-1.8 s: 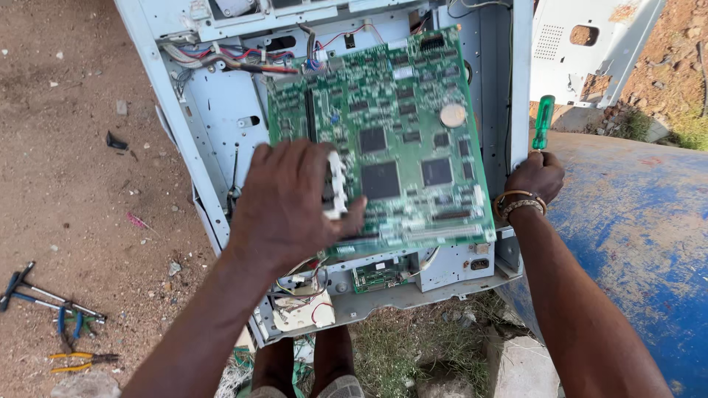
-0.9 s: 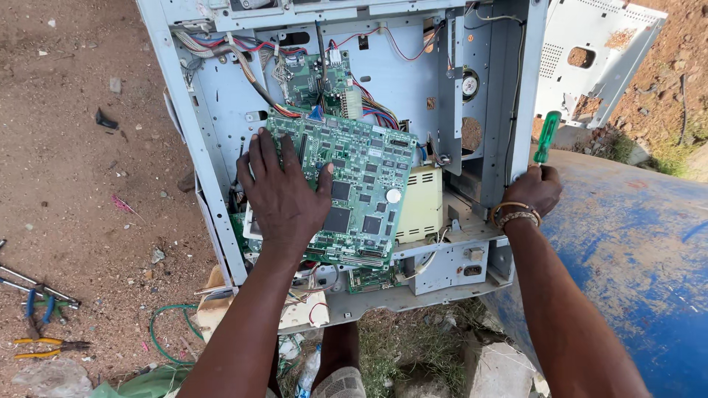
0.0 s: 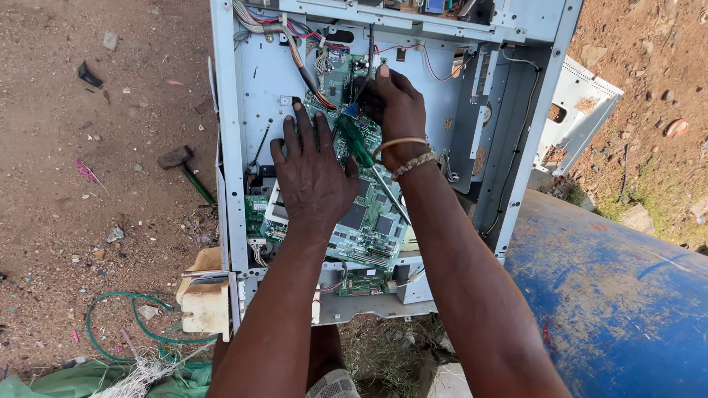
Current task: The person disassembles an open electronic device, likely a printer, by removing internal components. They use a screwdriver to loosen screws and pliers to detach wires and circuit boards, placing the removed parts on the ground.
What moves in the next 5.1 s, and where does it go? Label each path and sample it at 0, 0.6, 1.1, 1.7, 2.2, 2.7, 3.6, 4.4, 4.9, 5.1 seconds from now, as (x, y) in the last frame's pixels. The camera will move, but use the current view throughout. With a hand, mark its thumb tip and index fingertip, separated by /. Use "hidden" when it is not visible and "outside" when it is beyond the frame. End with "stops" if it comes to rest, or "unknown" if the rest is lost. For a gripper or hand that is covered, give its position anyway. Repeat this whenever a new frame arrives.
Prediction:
large green circuit board: (348, 199) (362, 181) (368, 183) (365, 198) (360, 183) (366, 186) hidden hidden hidden hidden
green-handled screwdriver: (362, 151) (362, 151) (362, 151) (362, 151) (362, 151) (389, 157) (451, 279) (328, 145) (344, 130) (329, 114)
black cable with connector: (370, 61) (369, 50) (399, 57) stops
sleeved multicolour wire bundle: (306, 77) (306, 77) (306, 77) (300, 68) (323, 67) (328, 62) stops
left hand: (349, 160)/(314, 114) (369, 151)/(311, 104) (368, 147)/(312, 106) (360, 149)/(303, 108) (362, 140)/(305, 106) (327, 246)/(345, 190) outside (238, 151)/(229, 171) stops
right hand: (385, 67)/(371, 73) (376, 51)/(362, 78) (355, 93)/(367, 72) (299, 66)/(307, 94) (352, 36)/(361, 40) (390, 175)/(407, 158) (468, 288)/(444, 279) (308, 155)/(335, 151) (317, 131)/(347, 125) (309, 120)/(336, 105)

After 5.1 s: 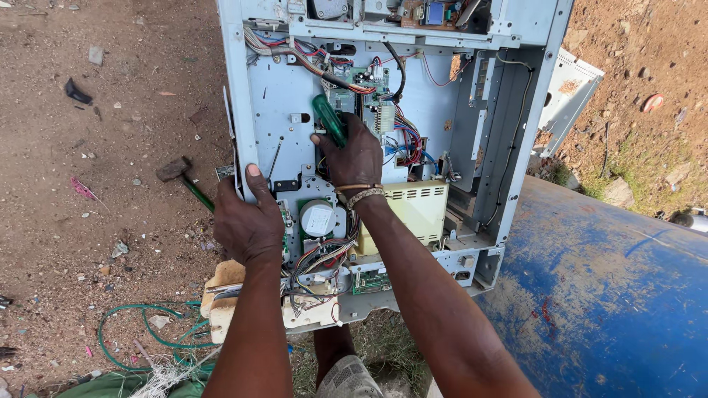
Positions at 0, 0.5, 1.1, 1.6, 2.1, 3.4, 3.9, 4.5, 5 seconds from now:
green-handled screwdriver: (334, 126) (326, 112) (349, 179) (564, 147) (540, 146) (540, 150) (545, 144) (549, 146) (609, 166)
left hand: (252, 168)/(239, 186) (251, 165)/(238, 184) (247, 166)/(233, 185) (348, 156)/(331, 133) (335, 134)/(322, 124) (341, 148)/(331, 164) (354, 177)/(315, 165) (289, 160)/(267, 157) (264, 147)/(241, 156)
right hand: (316, 134)/(340, 117) (311, 137)/(337, 133) (344, 190)/(353, 177) (551, 139)/(542, 160) (533, 143)/(522, 157) (535, 145)/(525, 160) (536, 143)/(523, 157) (538, 144)/(539, 154) (594, 155)/(606, 151)

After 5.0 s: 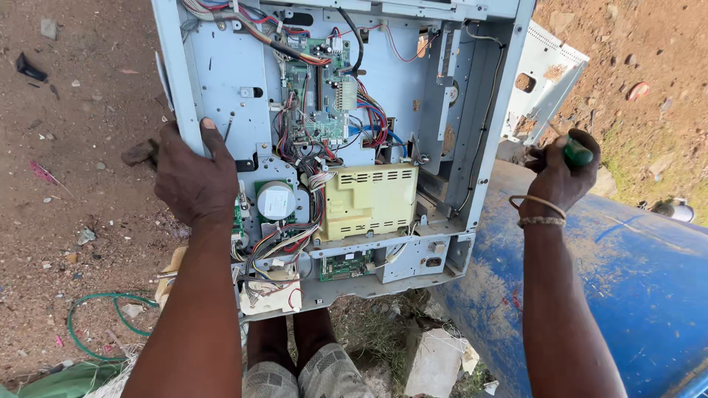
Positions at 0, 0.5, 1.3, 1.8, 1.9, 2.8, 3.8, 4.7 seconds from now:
green-handled screwdriver: (573, 149) (370, 243) (372, 219) (372, 220) (371, 221) (367, 159) (381, 165) (384, 180)
left hand: (208, 121)/(184, 130) (206, 126)/(174, 129) (207, 130)/(175, 129) (210, 131)/(175, 130) (210, 132)/(177, 130) (200, 126)/(164, 124) (208, 125)/(168, 124) (203, 129)/(166, 129)
right hand: (560, 139)/(572, 134) (363, 244)/(371, 228) (365, 220)/(373, 205) (366, 221)/(373, 205) (366, 221)/(373, 205) (380, 186)/(369, 157) (386, 166)/(387, 153) (367, 170)/(379, 168)

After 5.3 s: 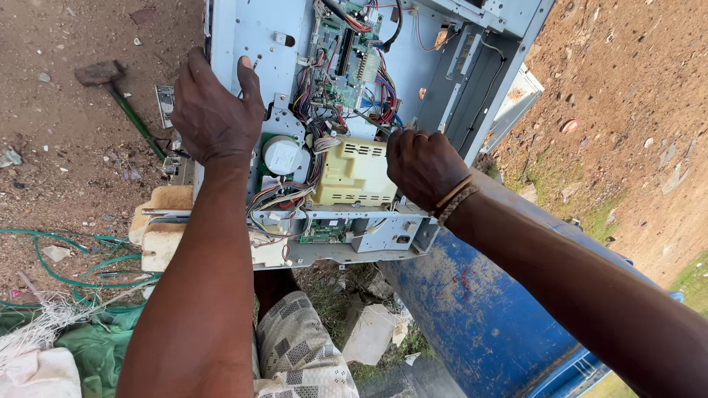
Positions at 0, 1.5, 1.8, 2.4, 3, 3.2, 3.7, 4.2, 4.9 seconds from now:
green-handled screwdriver: (389, 136) (407, 146) (416, 141) (437, 135) (454, 51) (450, 53) (459, 53) (444, 24) (432, 32)
right hand: (405, 155)/(409, 140) (402, 163)/(407, 145) (419, 154)/(424, 139) (439, 141)/(443, 129) (462, 56)/(467, 49) (459, 59)/(466, 54) (470, 46)/(475, 52) (448, 29)/(457, 50) (425, 41)/(443, 32)

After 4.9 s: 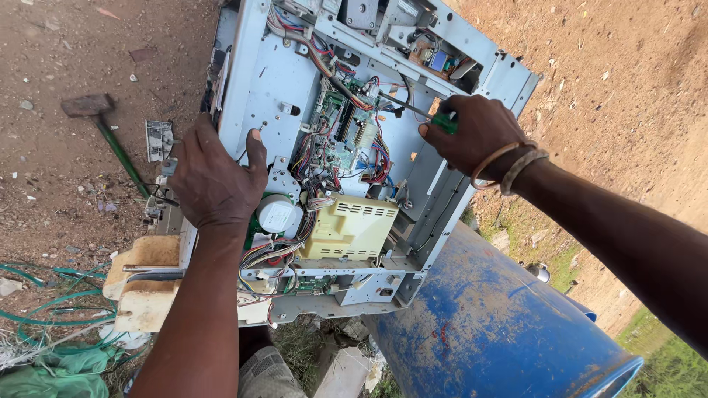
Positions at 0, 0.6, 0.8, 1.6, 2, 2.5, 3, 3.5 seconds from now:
green-handled screwdriver: (440, 121) (439, 123) (444, 111) (444, 108) (441, 111) (441, 118) (447, 104) (448, 105)
left hand: (255, 129)/(205, 111) (257, 131)/(205, 110) (254, 126)/(199, 100) (252, 125)/(200, 107) (240, 146)/(199, 126) (234, 153)/(200, 160) (234, 155)/(200, 166) (233, 154)/(196, 169)
right hand: (433, 128)/(450, 121) (434, 126)/(449, 125) (447, 117)/(453, 100) (446, 111)/(455, 101) (436, 113)/(444, 92) (428, 109)/(448, 97) (449, 113)/(457, 106) (459, 105)/(473, 88)

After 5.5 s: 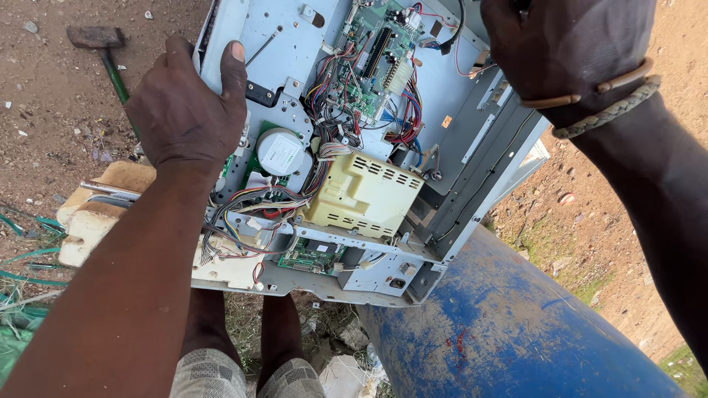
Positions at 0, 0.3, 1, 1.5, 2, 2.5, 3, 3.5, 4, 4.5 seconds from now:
green-handled screwdriver: hidden hidden (459, 52) (479, 51) (467, 56) hidden hidden hidden hidden hidden
left hand: (233, 51)/(189, 60) (233, 49)/(187, 59) (241, 50)/(189, 50) (243, 49)/(199, 63) (245, 46)/(198, 59) (244, 48)/(200, 60) (242, 43)/(191, 38) (245, 42)/(192, 38) (236, 52)/(190, 52) (237, 45)/(190, 46)

